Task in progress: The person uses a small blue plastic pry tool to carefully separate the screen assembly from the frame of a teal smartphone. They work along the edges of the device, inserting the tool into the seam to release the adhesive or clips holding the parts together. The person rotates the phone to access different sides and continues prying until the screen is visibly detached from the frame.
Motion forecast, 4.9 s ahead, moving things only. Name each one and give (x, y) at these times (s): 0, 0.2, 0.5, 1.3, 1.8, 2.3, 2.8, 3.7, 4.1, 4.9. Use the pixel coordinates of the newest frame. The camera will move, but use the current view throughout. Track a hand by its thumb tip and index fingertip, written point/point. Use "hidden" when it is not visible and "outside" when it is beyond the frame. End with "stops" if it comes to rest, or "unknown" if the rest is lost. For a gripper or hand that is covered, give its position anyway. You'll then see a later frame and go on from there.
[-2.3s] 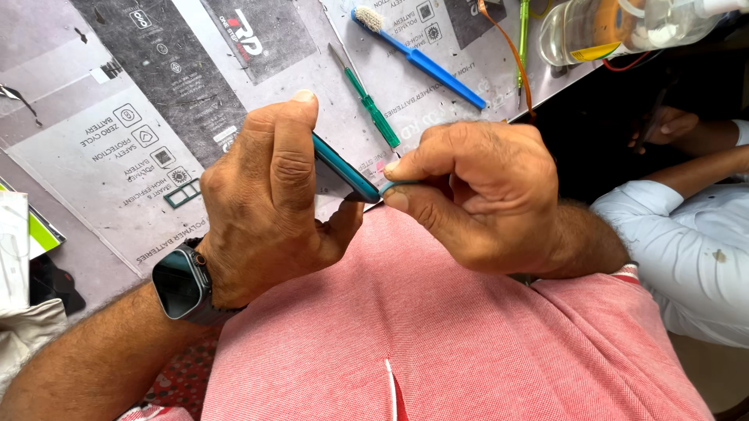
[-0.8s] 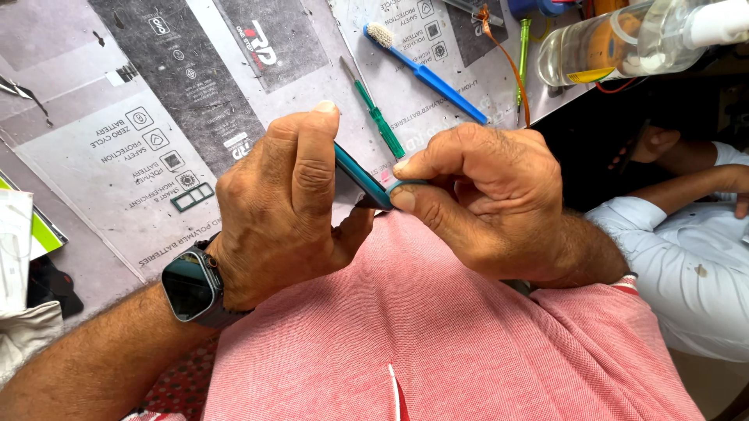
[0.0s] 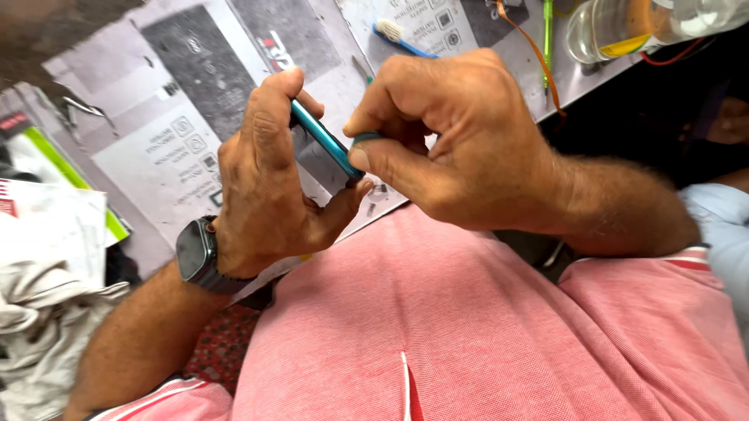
teal smartphone: (324, 145) (314, 138) (309, 133) (345, 171) (334, 156) (324, 152) (327, 154) (332, 159) stops
small blue plastic pry pick: (364, 139) (349, 125) (341, 119) (349, 119) (336, 97) (332, 86) (339, 95) (341, 101) (347, 106) (350, 104)
left hand: (364, 177)/(287, 81) (370, 178)/(280, 71) (370, 184)/(280, 71) (373, 194)/(319, 107) (371, 203)/(313, 84) (360, 213)/(312, 81) (363, 212)/(320, 80) (361, 189)/(319, 87) (359, 193)/(318, 91) (371, 203)/(324, 95)
right hand: (362, 153)/(376, 138) (346, 135)/(360, 126) (337, 129)/(348, 119) (345, 137)/(354, 123) (332, 107)/(342, 102) (324, 100)/(331, 93) (330, 117)/(328, 104) (335, 113)/(336, 109) (336, 125)/(338, 114) (340, 120)/(346, 109)

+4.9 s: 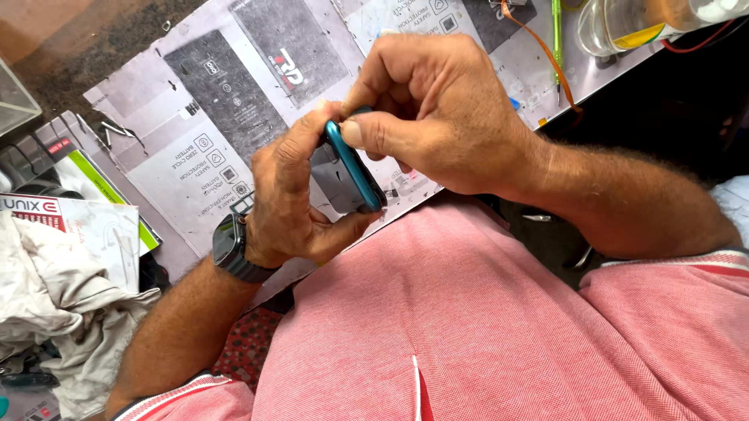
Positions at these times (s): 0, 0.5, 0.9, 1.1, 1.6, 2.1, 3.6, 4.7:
teal smartphone: (349, 170) (364, 180) (365, 182) (363, 182) (365, 178) (374, 181) (377, 177) (338, 153)
small blue plastic pry pick: (359, 112) (370, 116) (370, 112) (369, 115) (367, 110) (379, 136) (377, 126) (354, 121)
left hand: (385, 207)/(332, 106) (390, 207)/(341, 122) (394, 207)/(343, 120) (394, 210)/(341, 119) (389, 202)/(343, 114) (397, 207)/(352, 125) (403, 202)/(339, 115) (374, 207)/(331, 119)
right hand: (350, 129)/(356, 117) (360, 133)/(363, 124) (360, 132)/(365, 123) (358, 135)/(365, 122) (359, 121)/(363, 116) (366, 123)/(369, 118) (355, 116)/(367, 107) (355, 103)/(357, 93)

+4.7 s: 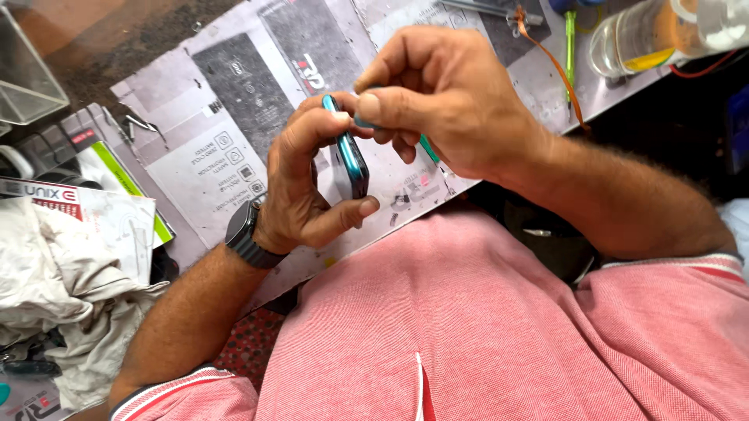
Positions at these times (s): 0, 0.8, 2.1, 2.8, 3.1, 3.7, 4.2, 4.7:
teal smartphone: (346, 150) (334, 160) (346, 158) (343, 161) (338, 157) (341, 155) (346, 175) (357, 183)
small blue plastic pry pick: (364, 120) (354, 107) (378, 154) (376, 162) (369, 157) (361, 159) (356, 151) (358, 147)
left hand: (378, 204)/(342, 117) (356, 183)/(309, 88) (372, 197)/(326, 100) (374, 197)/(325, 104) (375, 194)/(323, 103) (383, 200)/(318, 97) (383, 205)/(332, 114) (380, 194)/(331, 121)
right hand: (366, 103)/(368, 94) (348, 130)/(339, 107) (382, 167)/(370, 141) (378, 178)/(372, 154) (370, 167)/(364, 148) (367, 165)/(365, 151) (357, 151)/(355, 136) (365, 154)/(359, 134)

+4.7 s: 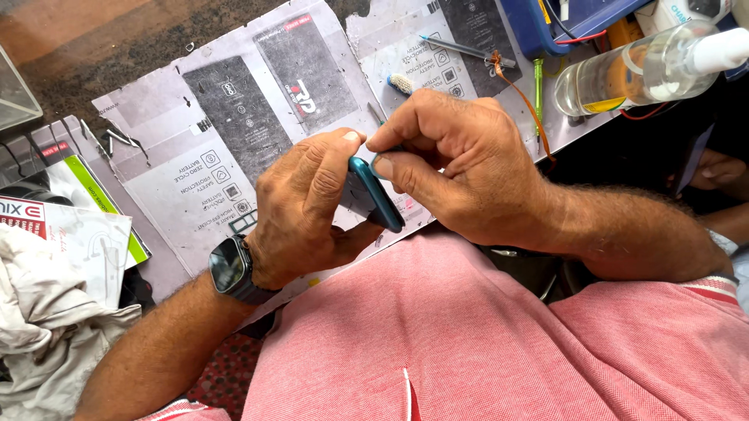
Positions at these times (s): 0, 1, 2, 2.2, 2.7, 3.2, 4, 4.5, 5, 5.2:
teal smartphone: (372, 195) (381, 198) (376, 194) (369, 179) (356, 153) (325, 142) (320, 133) (320, 135) (322, 131) (312, 127)
small blue plastic pry pick: (378, 161) (388, 174) (395, 187) (400, 191) (394, 174) (380, 159) (355, 129) (318, 113) (315, 108) (330, 124)
left hand: (389, 208)/(357, 136) (404, 206)/(370, 140) (397, 202)/(361, 134) (398, 198)/(352, 123) (399, 196)/(353, 106) (359, 158)/(288, 74) (285, 98)/(269, 63) (269, 87)/(260, 65) (275, 81)/(258, 71) (260, 73)/(247, 67)
right hand: (384, 168)/(380, 149) (390, 179)/(396, 162) (397, 190)/(402, 174) (405, 192)/(409, 177) (403, 175)/(408, 160) (368, 181)/(369, 152) (356, 138)/(343, 98) (314, 121)/(308, 103) (317, 111)/(319, 96) (324, 124)/(328, 112)

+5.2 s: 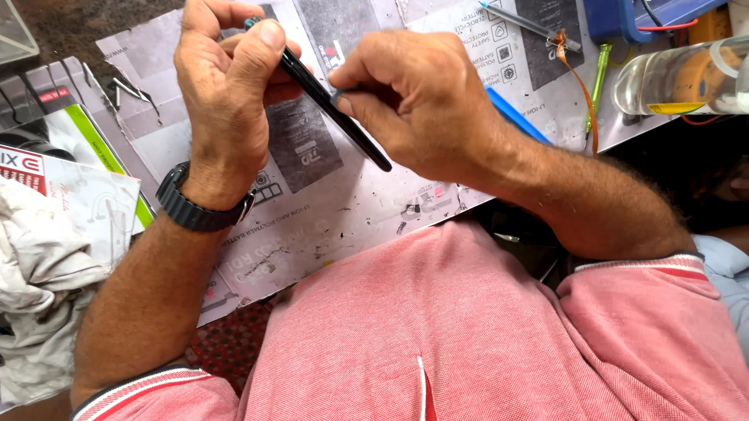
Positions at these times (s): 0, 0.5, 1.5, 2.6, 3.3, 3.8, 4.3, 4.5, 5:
teal smartphone: (321, 97) (320, 98) (336, 108) (295, 79) (292, 82) (284, 74) (282, 75) (282, 73) (276, 75)
small blue plastic pry pick: (344, 97) (364, 121) (380, 106) (357, 106) (356, 97) (346, 100) (336, 95) (330, 88) (331, 98)
left hand: (269, 28)/(253, 19) (261, 24)/(252, 15) (319, 80)/(298, 22) (270, 50)/outside (299, 62)/(232, 9) (285, 56)/(220, 1) (287, 55)/(222, 8) stops
right hand: (338, 97)/(344, 84) (364, 123)/(376, 115) (378, 119)/(374, 93) (360, 124)/(356, 82) (350, 112)/(351, 95) (344, 115)/(343, 85) (338, 98)/(329, 76) (329, 91)/(324, 77) (333, 102)/(332, 95)

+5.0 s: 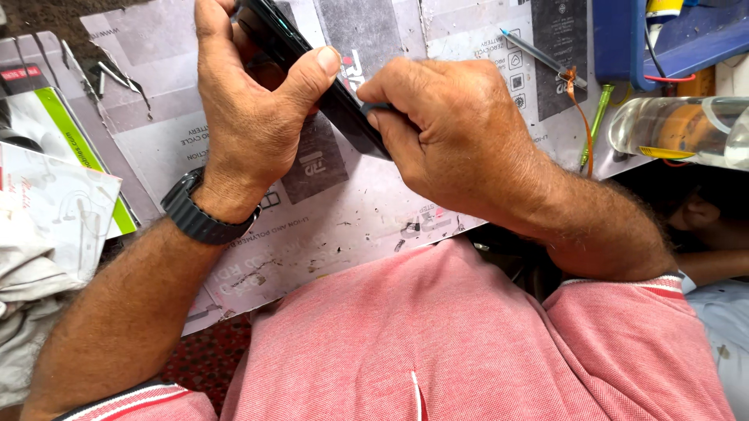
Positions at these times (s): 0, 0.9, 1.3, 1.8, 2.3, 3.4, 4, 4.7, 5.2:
teal smartphone: (314, 75) (320, 84) (315, 88) (317, 82) (323, 84) (347, 96) (381, 120) (409, 145) (415, 153)
small blue plastic pry pick: (374, 108) (389, 131) (382, 137) (396, 137) (401, 138) (415, 129) (438, 126) (439, 129) (438, 144)
left hand: (331, 51)/(264, 1) (324, 58)/(274, 26) (320, 57)/(273, 27) (315, 50)/(271, 30) (315, 57)/(284, 39) (406, 131)/outside (407, 157)/(350, 44) (413, 158)/(391, 67) (407, 148)/(410, 96)
right hand: (374, 111)/(377, 105) (390, 134)/(391, 124) (389, 139)/(387, 131) (396, 144)/(397, 135) (398, 145)/(402, 135) (398, 133)/(406, 114) (438, 133)/(449, 105) (437, 136)/(440, 107) (442, 150)/(453, 132)

